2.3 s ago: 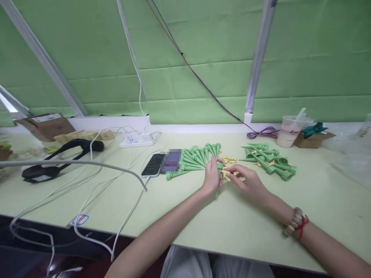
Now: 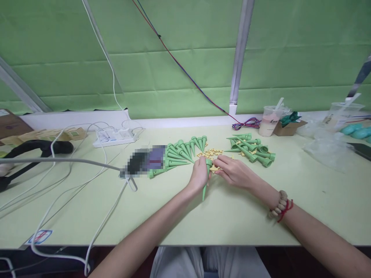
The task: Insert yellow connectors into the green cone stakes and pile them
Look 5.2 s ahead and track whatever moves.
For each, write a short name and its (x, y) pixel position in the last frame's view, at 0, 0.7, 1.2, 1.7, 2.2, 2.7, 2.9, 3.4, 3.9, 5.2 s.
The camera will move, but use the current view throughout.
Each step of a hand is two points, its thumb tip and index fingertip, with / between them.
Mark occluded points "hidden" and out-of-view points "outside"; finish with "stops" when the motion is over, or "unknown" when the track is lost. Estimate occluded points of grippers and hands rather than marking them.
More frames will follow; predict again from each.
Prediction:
green cone stake: (206, 181) (209, 167) (207, 179) (209, 166) (207, 176) (205, 172) (206, 174) (210, 166) (207, 175) (200, 167)
left hand: (205, 156)/(212, 167) (204, 154)/(211, 161) (204, 157)/(210, 160) (203, 153)/(211, 159) (202, 155)/(208, 160) (200, 150)/(207, 156) (202, 153)/(209, 157) (202, 156)/(212, 161) (203, 152)/(211, 158) (194, 148)/(199, 153)
right hand: (215, 170)/(214, 170) (212, 162)/(220, 180) (210, 169)/(215, 177) (212, 163)/(216, 179) (212, 168)/(213, 178) (209, 163)/(216, 177) (210, 168)/(216, 175) (210, 165)/(221, 176) (213, 169)/(215, 178) (221, 167)/(220, 167)

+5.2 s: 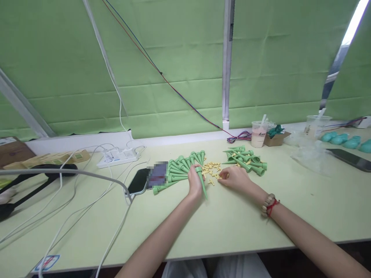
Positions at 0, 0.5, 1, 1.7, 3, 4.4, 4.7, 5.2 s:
small yellow connector: (219, 177) (214, 166) (214, 170) (211, 176) (210, 176) (211, 179) (210, 177) (210, 176)
right hand: (221, 179)/(221, 179) (214, 169)/(212, 169) (213, 173)/(212, 168) (211, 177)/(211, 178) (211, 177)/(210, 179) (210, 175)/(212, 183) (212, 177)/(214, 183) (213, 174)/(218, 184)

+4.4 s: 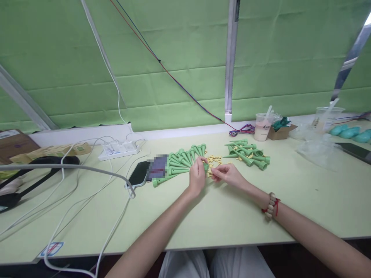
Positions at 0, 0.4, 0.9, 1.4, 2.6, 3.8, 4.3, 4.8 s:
green cone stake: (206, 168) (204, 176) (205, 176) (205, 175) hidden (236, 158) (239, 160) (242, 161)
green cone stake: (177, 171) (177, 171) (177, 171) (177, 171) (177, 171) (201, 179) (201, 167) (205, 165)
left hand: (200, 158)/(207, 163) (200, 156)/(207, 163) (199, 156)/(207, 162) (200, 157)/(208, 163) (205, 166)/(203, 162) (196, 172)/(198, 163) (201, 170)/(204, 161) (206, 159)/(202, 154)

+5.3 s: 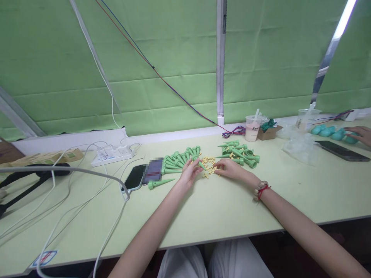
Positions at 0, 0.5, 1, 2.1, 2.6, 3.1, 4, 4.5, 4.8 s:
green cone stake: (199, 164) (194, 170) (196, 171) (194, 173) (193, 171) (194, 171) (188, 168) (197, 167) (202, 166)
small yellow connector: hidden hidden (206, 170) (203, 174) (205, 165) (208, 161) (204, 175) (208, 162) (212, 161)
left hand: (199, 159)/(193, 157) (192, 158)/(197, 163) (195, 159)/(200, 165) (194, 158)/(199, 168) (194, 158)/(198, 167) (192, 155)/(197, 165) (187, 153)/(188, 161) unknown
right hand: (215, 171)/(215, 169) (216, 164)/(215, 167) (209, 174)/(204, 168) (206, 174)/(202, 177) (206, 165)/(205, 165) (210, 160)/(207, 159) (203, 168)/(203, 174) (208, 159)/(208, 163) (212, 156)/(212, 159)

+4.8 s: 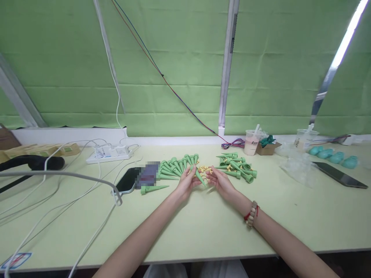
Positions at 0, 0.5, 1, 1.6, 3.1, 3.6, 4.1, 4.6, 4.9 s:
green cone stake: (199, 176) (194, 173) (200, 173) (200, 177) (196, 186) (197, 175) (196, 189) (199, 175) (195, 184)
small yellow connector: (209, 171) (210, 175) (211, 178) (211, 175) (200, 179) (202, 182) (201, 179) (201, 178) (200, 175)
left hand: (197, 166)/(197, 165) (190, 164)/(197, 168) (194, 163)/(197, 168) (196, 165)/(200, 169) (191, 169)/(199, 173) (197, 169)/(200, 173) (198, 167)/(199, 177) (198, 167)/(200, 173) (196, 165)/(198, 176)
right hand: (210, 167)/(209, 170) (210, 166)/(212, 171) (211, 166)/(210, 166) (211, 166)/(211, 170) (202, 179)/(203, 183) (201, 178)/(201, 182) (203, 179)/(203, 186) (203, 174)/(203, 186) (202, 178)/(201, 173)

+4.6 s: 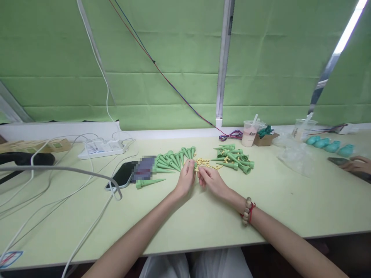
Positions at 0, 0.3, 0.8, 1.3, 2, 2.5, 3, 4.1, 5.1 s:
green cone stake: (195, 168) (191, 177) (193, 177) (193, 174) (190, 167) (194, 169) (194, 171) (194, 175) (198, 180)
left hand: (194, 160)/(196, 166) (192, 158)/(194, 169) (193, 159)/(197, 169) (194, 161)/(196, 168) (194, 163)/(195, 165) (197, 167)/(197, 166) unknown
right hand: (199, 167)/(200, 179) (198, 171)/(197, 166) (201, 172)/(195, 169) (200, 172)/(193, 169) (197, 168)/(199, 173) (197, 168)/(200, 175) (197, 172)/(200, 178) (198, 170)/(197, 163) (201, 164)/(206, 177)

